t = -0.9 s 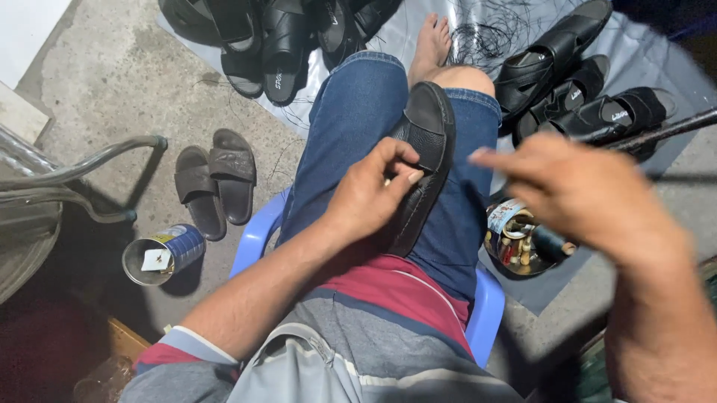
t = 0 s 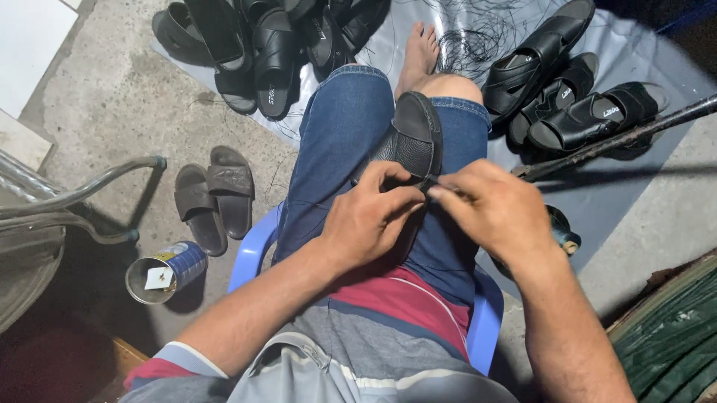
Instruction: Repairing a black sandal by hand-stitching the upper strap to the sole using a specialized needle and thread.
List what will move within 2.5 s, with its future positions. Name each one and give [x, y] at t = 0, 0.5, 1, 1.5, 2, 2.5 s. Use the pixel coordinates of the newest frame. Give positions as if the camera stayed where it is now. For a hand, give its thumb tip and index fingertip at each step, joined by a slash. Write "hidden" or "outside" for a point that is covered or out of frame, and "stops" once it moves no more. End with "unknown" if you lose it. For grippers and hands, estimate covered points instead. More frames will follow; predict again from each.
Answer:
brass-handled stitching awl: [439, 184] [458, 182] [477, 180] [473, 185] [464, 198] [491, 204]
left hand: [415, 208]/[420, 201] [397, 212]/[404, 197] [371, 282]/[390, 289] [403, 192]/[403, 180] [333, 205]/[343, 212] [407, 206]/[405, 193]
right hand: [437, 191]/[441, 181] [480, 177]/[495, 142] [448, 179]/[448, 179] [440, 177]/[439, 174] [434, 192]/[443, 177] [464, 192]/[474, 160]

